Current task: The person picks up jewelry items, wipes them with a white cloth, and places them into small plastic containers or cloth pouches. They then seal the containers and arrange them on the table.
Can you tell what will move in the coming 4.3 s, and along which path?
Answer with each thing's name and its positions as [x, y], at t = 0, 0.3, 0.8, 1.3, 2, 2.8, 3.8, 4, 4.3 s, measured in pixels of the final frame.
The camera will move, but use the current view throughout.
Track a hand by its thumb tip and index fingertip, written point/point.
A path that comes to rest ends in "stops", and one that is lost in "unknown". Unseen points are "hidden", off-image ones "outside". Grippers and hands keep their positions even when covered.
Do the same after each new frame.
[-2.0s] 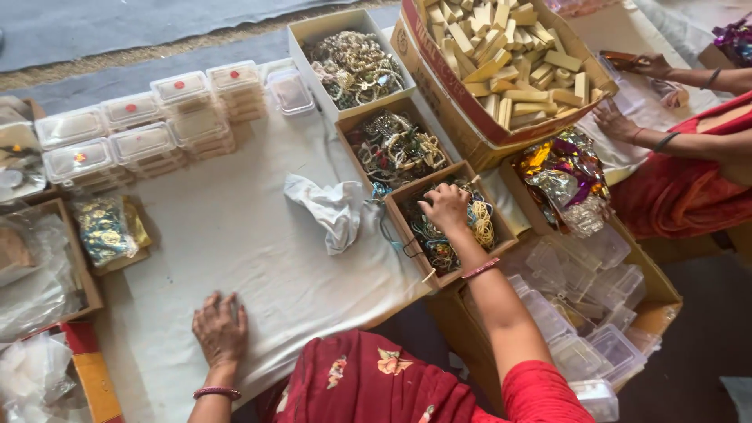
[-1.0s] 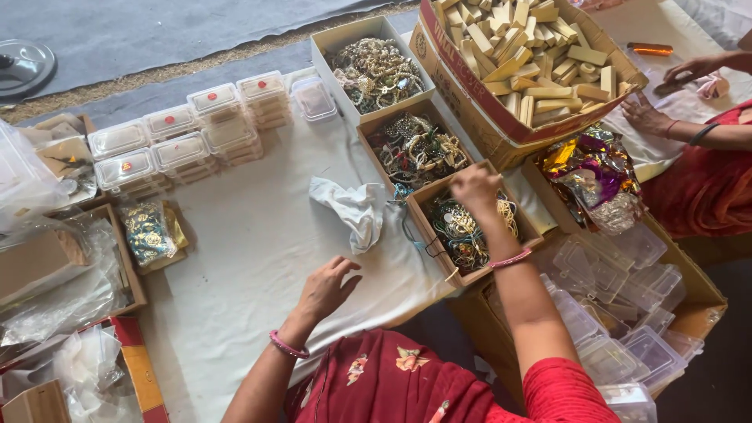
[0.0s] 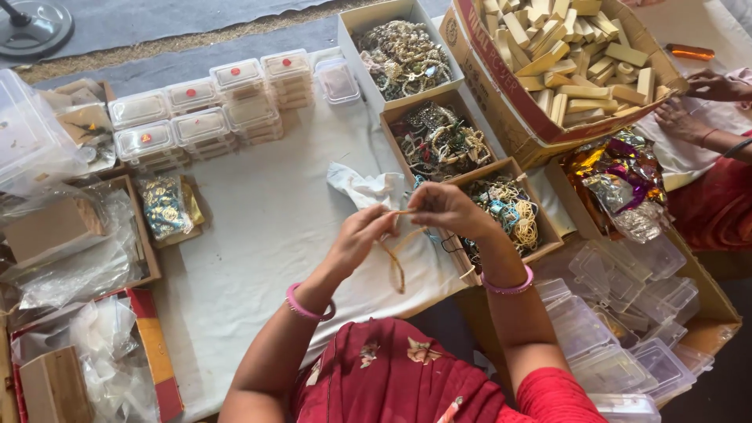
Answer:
golden bead necklace: [397, 244] [337, 258] [315, 246] [303, 260] [306, 256] [327, 240] [295, 247] [315, 236] [293, 251]
white wiping cloth: [370, 190] [370, 190] [343, 200] [313, 231] [338, 215] [282, 243] [316, 212] [265, 235] [307, 213]
left hand: [390, 219]/[395, 223] [275, 244]/[280, 254] [274, 274]/[267, 271] [281, 274]/[270, 274] [267, 278]/[267, 276] [268, 274]/[261, 264] [261, 271]/[252, 268] stops
right hand: [415, 220]/[411, 208] [388, 252]/[385, 246] [365, 206]/[351, 198] [344, 246]/[331, 238] [356, 234]/[344, 223] [308, 259]/[295, 249] [327, 234]/[323, 224] [296, 257]/[281, 245] [336, 230]/[322, 219]

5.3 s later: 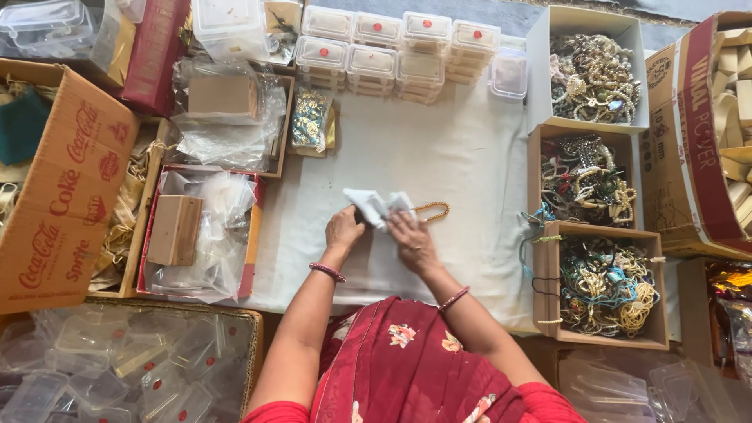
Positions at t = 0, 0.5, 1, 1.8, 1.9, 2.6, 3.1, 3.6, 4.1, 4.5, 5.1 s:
golden bead necklace: [425, 213] [410, 216] [399, 225] [401, 207] [397, 204] [397, 222] [402, 218] [408, 214] [413, 235] [401, 240] [407, 248]
white wiping cloth: [381, 207] [481, 204] stops
small clear plastic bag: hidden hidden hidden hidden hidden hidden hidden hidden hidden [251, 267] [395, 228]
left hand: [362, 223]/[358, 214] [395, 209]/[398, 214] [401, 205]/[402, 214] [398, 207]/[403, 201] [398, 209]/[402, 195] [409, 233]/[403, 232] [406, 225]/[398, 214] [409, 240]/[411, 219] [328, 250]/[313, 233] [255, 265]/[247, 270] [389, 233]/[374, 202]
right hand: [402, 234]/[390, 221] [423, 218]/[427, 186] [405, 224]/[405, 216] [415, 221]/[414, 215] [408, 228]/[407, 220] [408, 227]/[405, 220] [409, 225]/[404, 211] [422, 211]/[408, 209] [409, 217]/[397, 221] [406, 217]/[390, 221] [402, 230]/[401, 233]

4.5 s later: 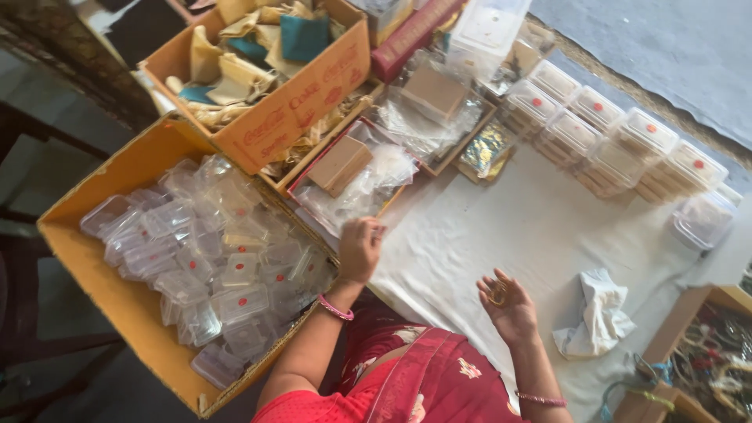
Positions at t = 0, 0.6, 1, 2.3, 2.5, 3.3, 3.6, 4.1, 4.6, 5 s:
golden bead necklace: [496, 294] [500, 304] hidden hidden hidden hidden [515, 287] [520, 282] hidden hidden
small clear plastic bag: [381, 226] [507, 279] [509, 289] [507, 289] [505, 283] [503, 289] [500, 286] [498, 280] [497, 284] hidden
left hand: [384, 226]/[376, 226] [505, 280]/[513, 247] [515, 312]/[533, 263] [507, 281]/[505, 286] [501, 274]/[496, 273] [502, 326]/[517, 274] [501, 298]/[506, 275] [500, 291]/[499, 275] [504, 295]/[509, 277] [509, 291]/[512, 276]
right hand: [515, 278]/[496, 272] [506, 286]/[502, 288] [514, 288]/[511, 293] [516, 291]/[512, 293] [511, 290]/[511, 295] [505, 285]/[507, 289] [501, 282]/[506, 283] [509, 278]/[514, 273] [504, 285]/[506, 278] [504, 277]/[507, 273]

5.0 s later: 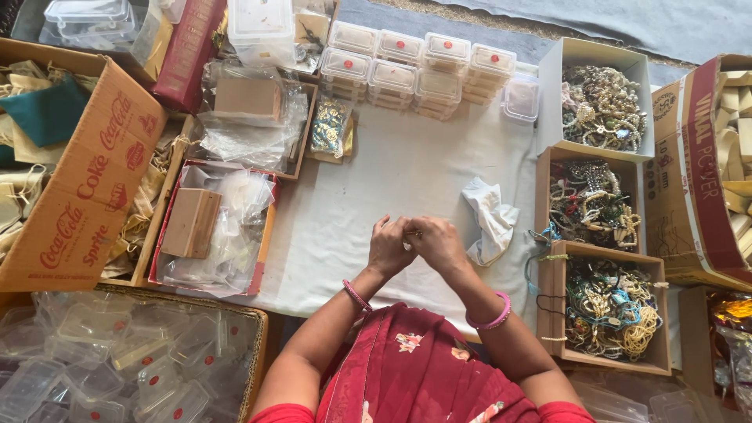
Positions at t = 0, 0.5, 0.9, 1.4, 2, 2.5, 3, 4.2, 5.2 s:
golden bead necklace: hidden hidden hidden hidden [419, 232] [420, 238] [409, 245] [424, 232] [443, 222]
small clear plastic bag: hidden hidden hidden [413, 231] [419, 227] [421, 233] [413, 240] [428, 230] [447, 221]
left hand: [419, 240]/[414, 226] [413, 234]/[417, 210] [414, 232]/[403, 194] [417, 230]/[398, 192] [396, 207]/[410, 198] [410, 219]/[418, 218] [411, 223]/[416, 224] [336, 223]/[330, 211] [49, 166]/[32, 183]
right hand: [405, 234]/[406, 229] [407, 229]/[411, 222] [406, 232]/[405, 226] [409, 235]/[405, 224] [426, 229]/[426, 218] [420, 237]/[424, 231] [419, 246]/[426, 244] [435, 223]/[436, 224] [459, 219]/[460, 218]

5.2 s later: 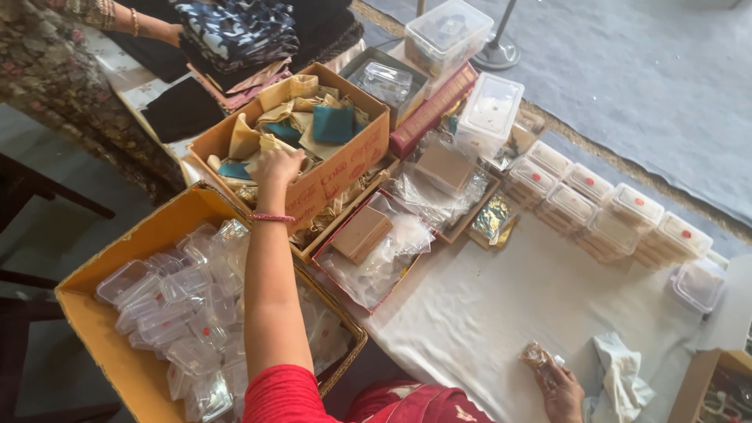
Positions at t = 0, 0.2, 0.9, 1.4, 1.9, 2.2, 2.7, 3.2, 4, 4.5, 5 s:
golden bead necklace: [535, 355] [530, 365] [523, 377] [491, 367] [498, 354] [493, 351] hidden hidden hidden hidden hidden
small clear plastic bag: [539, 357] [535, 368] [525, 384] [495, 370] [500, 360] [491, 357] [485, 350] hidden hidden hidden hidden
cream drawstring pouch: [273, 147] [326, 133] [502, 318] [500, 320] [501, 322] [507, 322] [495, 322] [503, 327] [498, 324] [503, 331] [500, 333]
left hand: [300, 151]/[279, 155] [328, 139]/[320, 132] [492, 344]/[497, 334] [492, 341]/[491, 336] [493, 344]/[494, 340] [493, 345]/[502, 329] [480, 337]/[488, 326] [478, 334]/[477, 325] [475, 335]/[475, 324] [476, 333]/[480, 324] [480, 353]/[478, 344]
right hand: [553, 362]/[554, 362] [545, 373]/[544, 370] [540, 381]/[544, 382] [502, 364]/[501, 358] [508, 353]/[508, 351] [505, 351]/[509, 354] [493, 345]/[503, 338] [490, 357]/[504, 336] [496, 335]/[496, 329] [525, 360]/[522, 341] [528, 361]/[530, 360]

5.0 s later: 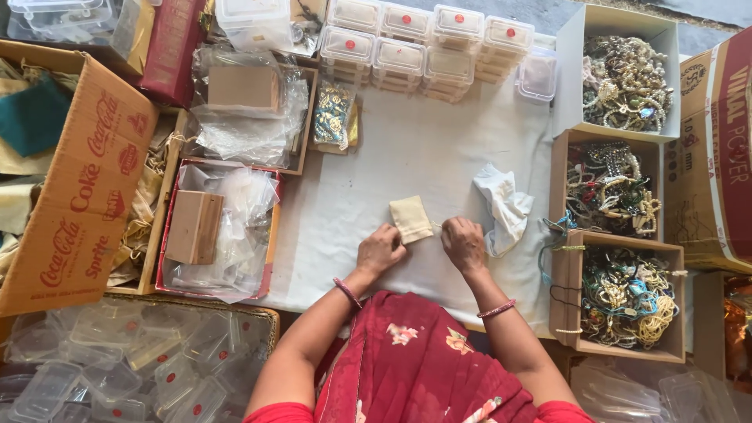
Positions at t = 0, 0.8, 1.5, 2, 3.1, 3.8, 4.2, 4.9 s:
left hand: [402, 247]/[397, 240] [390, 233]/[390, 228] [398, 241]/[393, 231] [401, 231]/[406, 225] [409, 240]/[408, 229] [400, 233]/[400, 224] [401, 224]/[394, 212] [271, 274]/[261, 267]
right hand: [444, 228]/[445, 226] [414, 233]/[408, 230] [418, 238]/[415, 224] [415, 230]/[416, 226] [426, 225]/[426, 222] [419, 226]/[417, 222] [416, 221]/[420, 210] [419, 217]/[415, 214]

